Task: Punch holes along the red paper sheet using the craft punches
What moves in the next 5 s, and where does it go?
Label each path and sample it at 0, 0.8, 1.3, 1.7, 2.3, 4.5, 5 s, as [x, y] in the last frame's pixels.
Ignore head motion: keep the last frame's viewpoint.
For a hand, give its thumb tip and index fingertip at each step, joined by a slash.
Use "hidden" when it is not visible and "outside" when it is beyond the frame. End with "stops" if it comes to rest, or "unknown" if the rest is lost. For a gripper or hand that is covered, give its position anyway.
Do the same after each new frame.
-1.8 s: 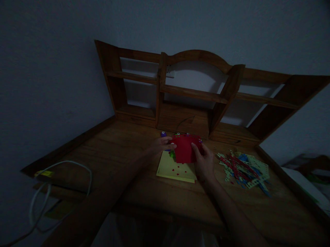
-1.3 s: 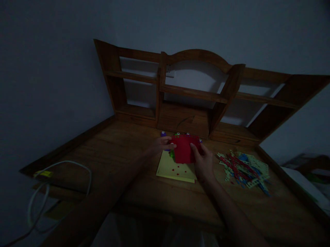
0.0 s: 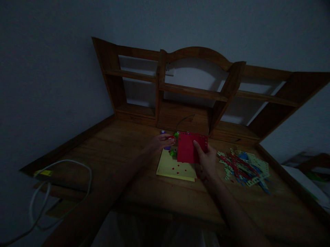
red craft punch: [171, 139] [174, 143] [174, 143] [174, 143] [175, 144] [164, 134] [161, 133]
left hand: [174, 141]/[175, 139] [178, 145]/[179, 143] [177, 146]/[179, 144] [177, 145]/[178, 144] [178, 148]/[181, 146] [162, 128]/[166, 133] [161, 128]/[166, 132]

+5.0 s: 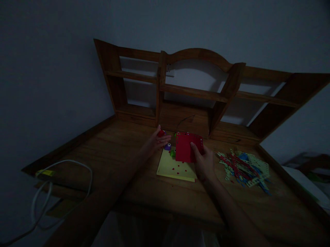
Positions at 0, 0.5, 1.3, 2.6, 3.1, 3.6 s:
red craft punch: [161, 134] [168, 137] [173, 142] [175, 146] [174, 145] hidden
left hand: [161, 128]/[166, 133] [173, 137]/[173, 137] [177, 143]/[178, 144] [180, 149]/[181, 146] [180, 148]/[178, 146] unknown

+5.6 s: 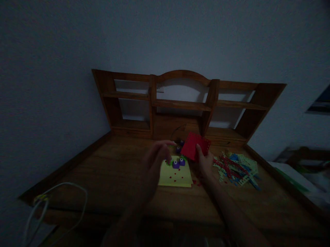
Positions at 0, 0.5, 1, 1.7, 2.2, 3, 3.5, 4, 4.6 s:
red paper sheet: [195, 147] [191, 148] [187, 150] [182, 152] stops
right hand: [198, 147]/[197, 149] [196, 148]/[195, 154] [192, 149]/[190, 147] [194, 150]/[190, 150] [195, 150]/[191, 149] [192, 151]/[188, 150] [192, 151]/[187, 149] stops

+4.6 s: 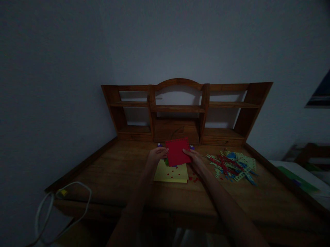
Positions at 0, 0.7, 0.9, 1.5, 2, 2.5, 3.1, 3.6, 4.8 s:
red paper sheet: [178, 152] [179, 153] [179, 153] [193, 144] [190, 146] [182, 149] stops
green craft punch: hidden hidden hidden [172, 144] [171, 140] [163, 143] [166, 149] [167, 150] [167, 151]
left hand: [170, 150]/[168, 150] [168, 146]/[168, 148] [164, 141]/[166, 145] [171, 148]/[172, 143] [173, 142]/[173, 139] [163, 144]/[166, 141] [169, 152]/[171, 148] stops
right hand: [184, 151]/[182, 149] [183, 152]/[181, 151] [183, 151]/[181, 150] [196, 144]/[194, 142] [193, 144]/[192, 143] [185, 148]/[185, 149] stops

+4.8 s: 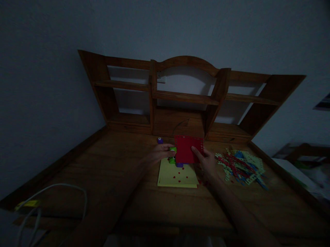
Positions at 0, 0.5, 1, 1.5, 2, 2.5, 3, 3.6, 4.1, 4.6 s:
green craft punch: [173, 150] [174, 151] [174, 151] [174, 149] [170, 145] [173, 148] [174, 148] [175, 151] stops
left hand: [176, 154]/[178, 148] [178, 155]/[179, 149] [180, 154]/[180, 150] [179, 151]/[179, 147] [165, 147]/[168, 142] [174, 150]/[174, 147] [175, 149]/[175, 147] [180, 155]/[180, 152] stops

